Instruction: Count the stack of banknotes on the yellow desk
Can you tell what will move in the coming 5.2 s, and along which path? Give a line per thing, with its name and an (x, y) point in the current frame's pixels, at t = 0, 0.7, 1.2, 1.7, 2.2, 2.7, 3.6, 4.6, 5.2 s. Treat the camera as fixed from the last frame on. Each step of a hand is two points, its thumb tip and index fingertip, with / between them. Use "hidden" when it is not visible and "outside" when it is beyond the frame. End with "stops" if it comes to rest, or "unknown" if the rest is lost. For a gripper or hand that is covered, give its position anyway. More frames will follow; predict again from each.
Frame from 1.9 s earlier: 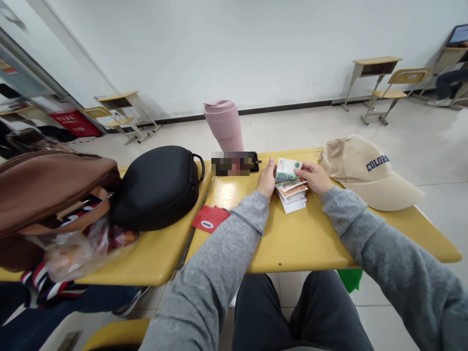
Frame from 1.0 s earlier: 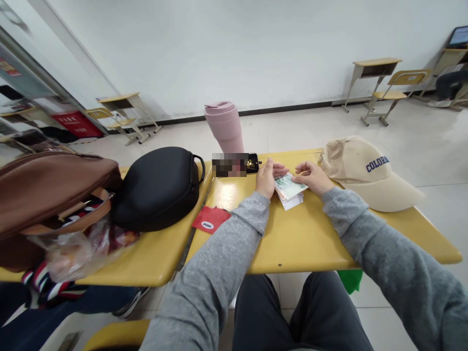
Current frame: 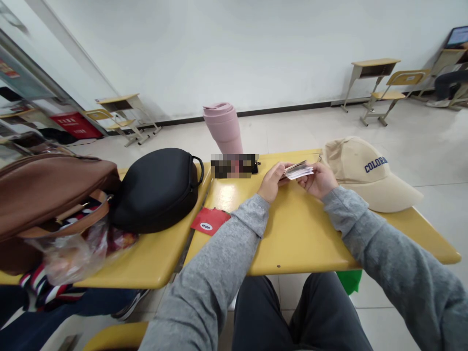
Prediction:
stack of banknotes: (298, 172) (298, 179) (292, 169) (295, 164) (289, 169) (289, 164) (288, 169) stops
left hand: (282, 164)/(293, 165) (290, 180)/(297, 167) (280, 168)/(275, 151) (293, 173)/(290, 161) (287, 180)/(284, 165) unknown

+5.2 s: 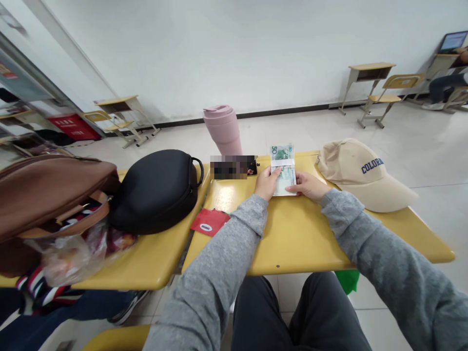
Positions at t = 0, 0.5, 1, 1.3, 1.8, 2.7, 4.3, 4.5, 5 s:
stack of banknotes: (283, 170) (283, 164) (284, 167) (286, 166) (286, 166) (285, 186) (296, 165) (294, 165) (289, 169)
left hand: (281, 168)/(281, 170) (280, 168)/(281, 162) (284, 179)/(279, 168) (285, 179)/(280, 168) (285, 182)/(281, 169) (281, 178)/(285, 174) (279, 164)/(279, 162) (282, 167)/(280, 160) (287, 169)/(287, 165)
right hand: (286, 191)/(284, 181) (289, 179)/(289, 174) (290, 182)/(289, 174) (290, 179)/(288, 173) (290, 184)/(288, 177) (293, 179)/(291, 177) (305, 164)/(302, 159) (304, 165)/(301, 163) (294, 169)/(292, 168)

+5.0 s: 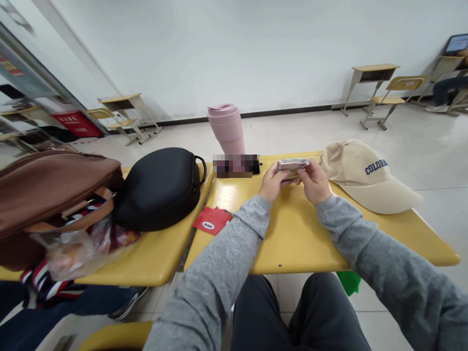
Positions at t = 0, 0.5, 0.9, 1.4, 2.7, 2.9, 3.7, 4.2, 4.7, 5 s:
left hand: (290, 169)/(290, 165) (290, 170)/(295, 172) (289, 172)/(293, 175) (288, 171)/(291, 173) (279, 165)/(284, 169) (278, 165)/(284, 168) (280, 167)/(284, 169) (281, 166)/(285, 169) (284, 163)/(290, 166) (290, 165)/(291, 165)

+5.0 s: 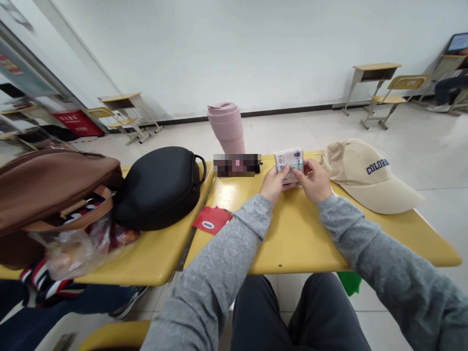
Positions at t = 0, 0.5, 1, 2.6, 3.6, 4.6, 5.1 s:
left hand: (290, 164)/(291, 164) (284, 159)/(285, 161) (290, 163)/(291, 165) (297, 173)/(295, 166) (288, 184)/(288, 178) (286, 174)/(286, 170) (285, 173)/(286, 173)
right hand: (294, 171)/(297, 168) (287, 180)/(287, 174) (285, 184)/(284, 179) (293, 174)/(295, 165) (291, 181)/(287, 178) (291, 173)/(300, 178) (297, 166)/(300, 180)

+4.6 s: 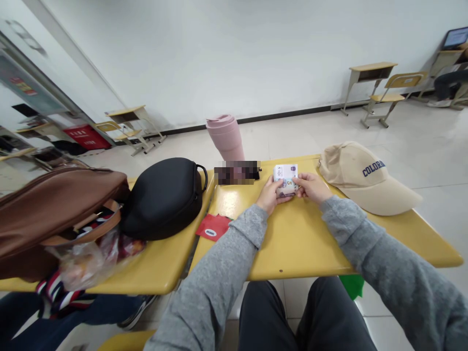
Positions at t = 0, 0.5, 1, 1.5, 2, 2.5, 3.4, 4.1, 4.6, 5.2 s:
left hand: (284, 179)/(284, 175) (283, 178)/(285, 178) (280, 177)/(282, 177) (282, 177)/(283, 177) (283, 178)/(283, 177) (273, 173)/(279, 175) (275, 177)/(280, 177) (281, 178)/(281, 175) (278, 175)/(281, 176) (276, 174)/(281, 176)

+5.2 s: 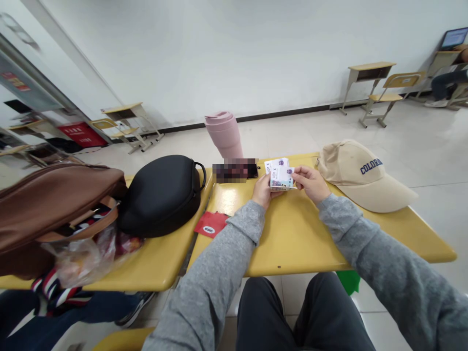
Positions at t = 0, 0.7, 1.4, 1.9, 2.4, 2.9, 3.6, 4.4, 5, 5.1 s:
stack of banknotes: (280, 175) (281, 176) (280, 176) (281, 176) (282, 178) (283, 187) stops

